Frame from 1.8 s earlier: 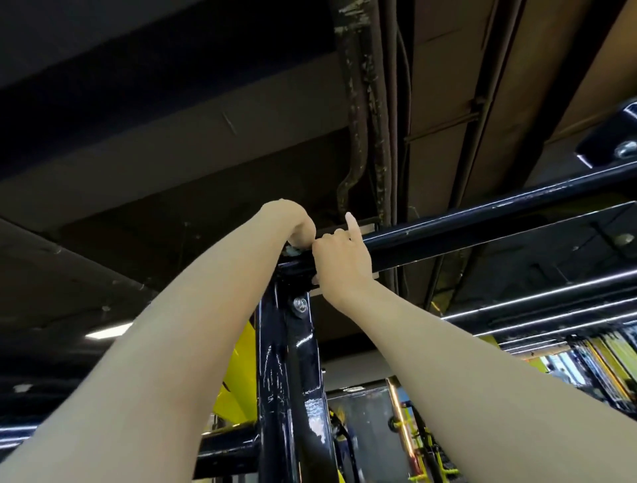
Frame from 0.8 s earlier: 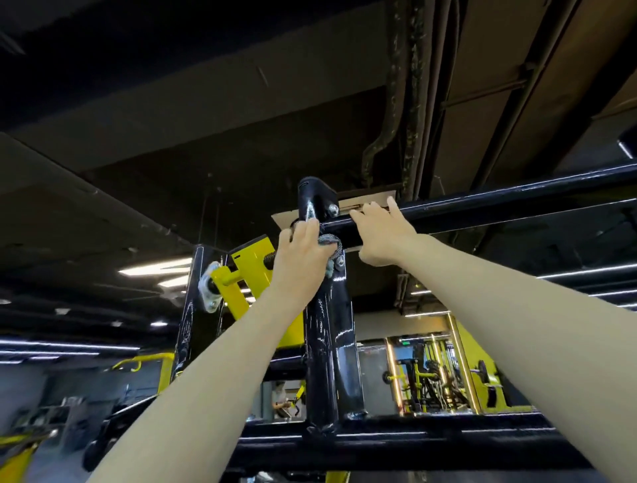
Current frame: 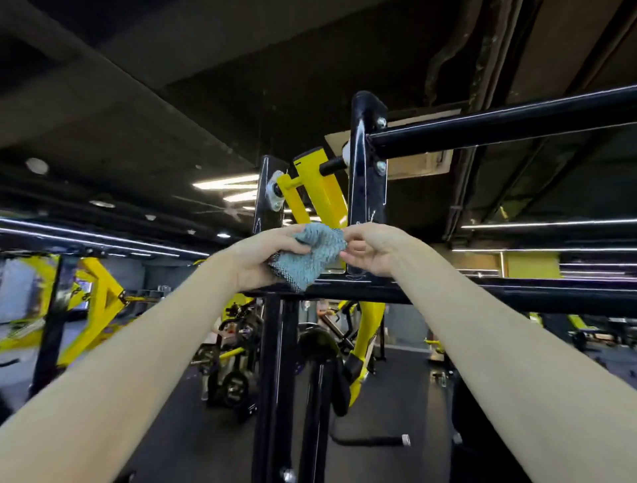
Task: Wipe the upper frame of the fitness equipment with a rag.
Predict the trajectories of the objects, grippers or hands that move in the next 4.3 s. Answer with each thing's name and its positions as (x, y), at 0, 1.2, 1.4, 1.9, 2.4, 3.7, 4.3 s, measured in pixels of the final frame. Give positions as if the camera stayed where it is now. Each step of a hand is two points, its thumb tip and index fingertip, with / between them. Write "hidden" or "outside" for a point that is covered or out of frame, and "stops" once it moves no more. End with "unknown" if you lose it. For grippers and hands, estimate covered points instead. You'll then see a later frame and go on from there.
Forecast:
blue-green cleaning rag: (308, 255) (236, 291) (241, 278) (290, 211) (316, 230) (330, 244) (342, 267)
left hand: (310, 255)/(328, 235) (221, 284)/(231, 289) (230, 258)/(235, 264) (287, 215)/(292, 216) (342, 213)/(345, 218) (333, 230)/(344, 214) (338, 247)/(338, 245)
right hand: (336, 245)/(334, 237) (236, 272)/(240, 274) (248, 255)/(248, 261) (357, 241)/(376, 227) (348, 247)/(373, 230) (345, 248)/(379, 223) (346, 247)/(370, 227)

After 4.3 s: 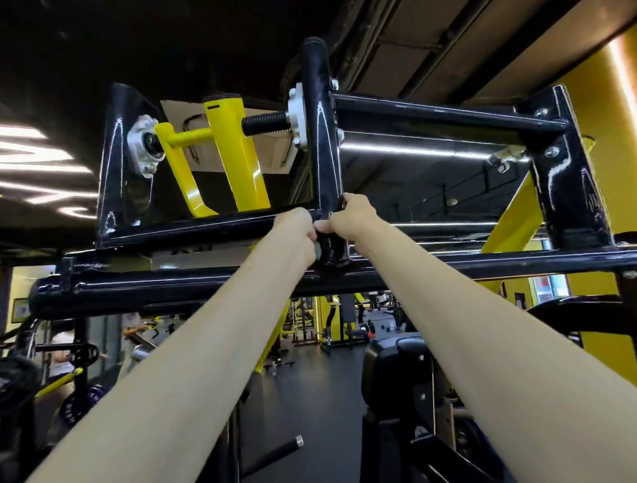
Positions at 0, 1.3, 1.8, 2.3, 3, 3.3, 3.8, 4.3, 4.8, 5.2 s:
blue-green cleaning rag: (317, 251) (65, 230) (96, 204) (90, 228) (100, 223) (103, 209) (103, 244) (97, 228) (107, 215) (113, 211)
left hand: (308, 225)/(311, 222) (74, 227)/(53, 214) (118, 223)/(138, 205) (121, 248)/(129, 223) (108, 242)/(127, 215) (127, 222)/(147, 212) (92, 271)/(97, 237) (104, 255)/(113, 220) (91, 244)/(117, 216) (92, 238)/(127, 213)
right hand: (314, 226)/(333, 203) (178, 212)/(180, 206) (137, 223)/(153, 220) (121, 242)/(148, 214) (115, 239)/(150, 216) (122, 236)/(152, 220) (114, 239)/(153, 222) (112, 238)/(145, 222) (117, 237)/(144, 218) (117, 236)/(150, 219)

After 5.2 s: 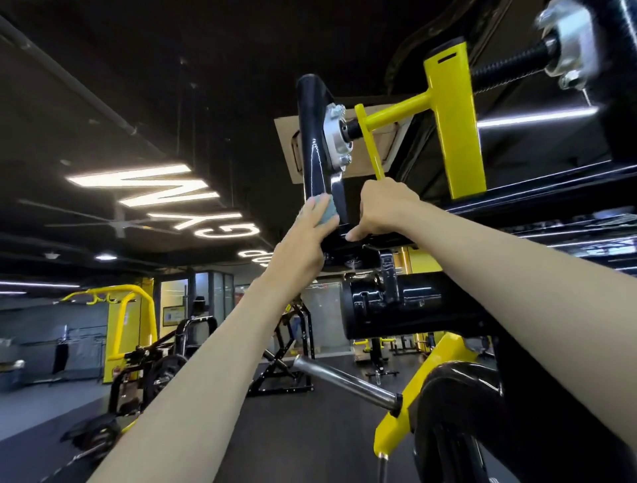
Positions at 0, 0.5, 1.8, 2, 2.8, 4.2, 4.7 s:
blue-green cleaning rag: (326, 210) (285, 289) (312, 213) (301, 225) (367, 253) (364, 255) outside
left hand: (310, 243)/(339, 212) (267, 264)/(280, 242) (354, 211)/(352, 219) (339, 211)/(343, 212) (356, 245)/(381, 237) (389, 237)/(421, 244) (618, 196)/outside
right hand: (340, 237)/(363, 215) (338, 239)/(365, 222) (382, 199)/(384, 187) (382, 198)/(381, 191) (387, 215)/(380, 220) (418, 213)/(415, 227) outside/(631, 220)

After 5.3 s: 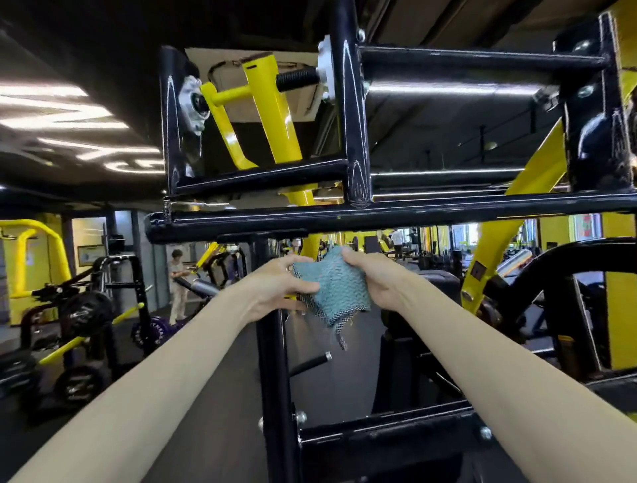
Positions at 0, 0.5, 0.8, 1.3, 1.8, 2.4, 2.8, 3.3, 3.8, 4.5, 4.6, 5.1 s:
blue-green cleaning rag: (334, 287) (328, 321) (376, 323) (310, 315) (290, 248) (284, 248) (286, 248) (244, 306) (244, 275) (245, 256) (245, 253) (288, 327)
left hand: (319, 287)/(319, 265) (313, 309)/(309, 284) (379, 316)/(357, 288) (305, 301)/(304, 279) (259, 267)/(253, 261) (263, 267)/(254, 263) (265, 269)/(260, 262) (252, 283)/(252, 282) (256, 267)/(264, 270) (284, 245)/(250, 252) (285, 246)/(261, 257) (284, 347)/(294, 329)
right hand: (340, 256)/(333, 265) (335, 317)/(332, 311) (358, 305)/(347, 298) (313, 294)/(311, 290) (285, 257)/(291, 243) (272, 255)/(315, 252) (271, 254)/(325, 242) (246, 263)/(237, 277) (274, 250)/(280, 269) (291, 268)/(285, 259) (291, 270)/(283, 259) (330, 353)/(329, 317)

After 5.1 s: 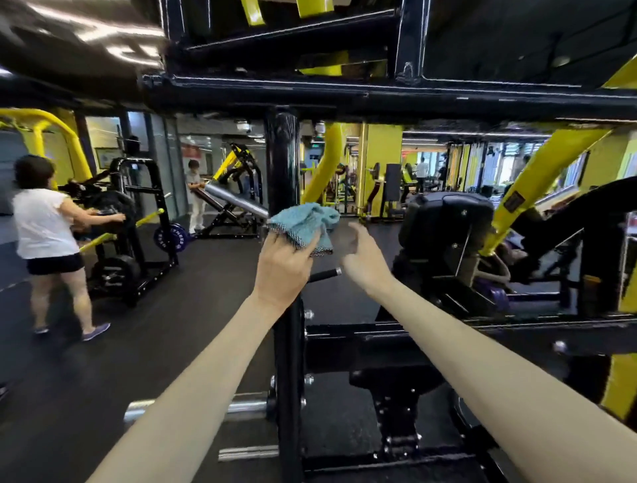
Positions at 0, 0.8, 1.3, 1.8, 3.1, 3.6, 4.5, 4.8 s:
blue-green cleaning rag: (305, 225) (297, 315) (300, 321) (307, 311) (308, 333) (305, 340) stops
left hand: (299, 244)/(311, 227) (302, 348)/(305, 331) (300, 358)/(301, 342) (311, 344)/(302, 326) (302, 358)/(300, 345) (295, 363)/(301, 343) (304, 367)/(305, 342) (310, 367)/(307, 356)
right hand: (347, 256)/(350, 221) (322, 348)/(323, 320) (322, 349)/(322, 322) (324, 350)/(325, 328) (322, 350)/(323, 325) (320, 349)/(320, 321) stops

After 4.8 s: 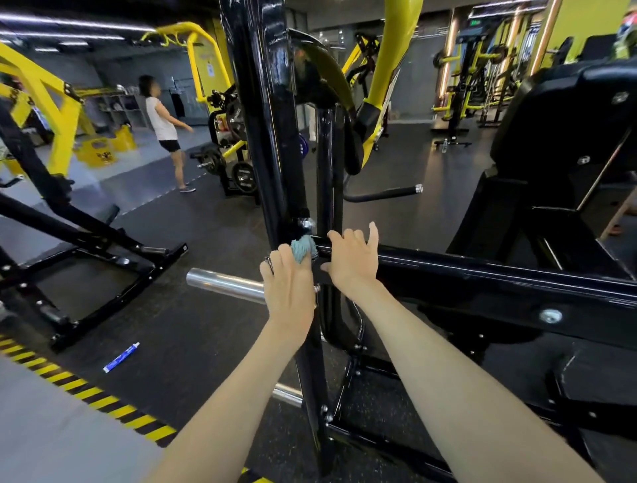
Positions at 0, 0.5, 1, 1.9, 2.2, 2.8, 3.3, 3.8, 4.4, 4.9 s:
blue-green cleaning rag: (302, 249) (298, 286) (304, 243) (297, 249) (289, 283) (364, 343) outside outside outside outside
left hand: (293, 273)/(300, 263) (289, 306)/(295, 302) (309, 260)/(311, 223) (303, 270)/(311, 230) (286, 301)/(299, 260) (369, 365)/(385, 310) outside/(619, 476) outside outside outside
right hand: (320, 259)/(331, 230) (320, 259)/(331, 229) (320, 260)/(332, 230) (320, 259)/(331, 228) (319, 259)/(331, 234) (403, 292)/(381, 309) (629, 432)/(622, 448) outside outside outside

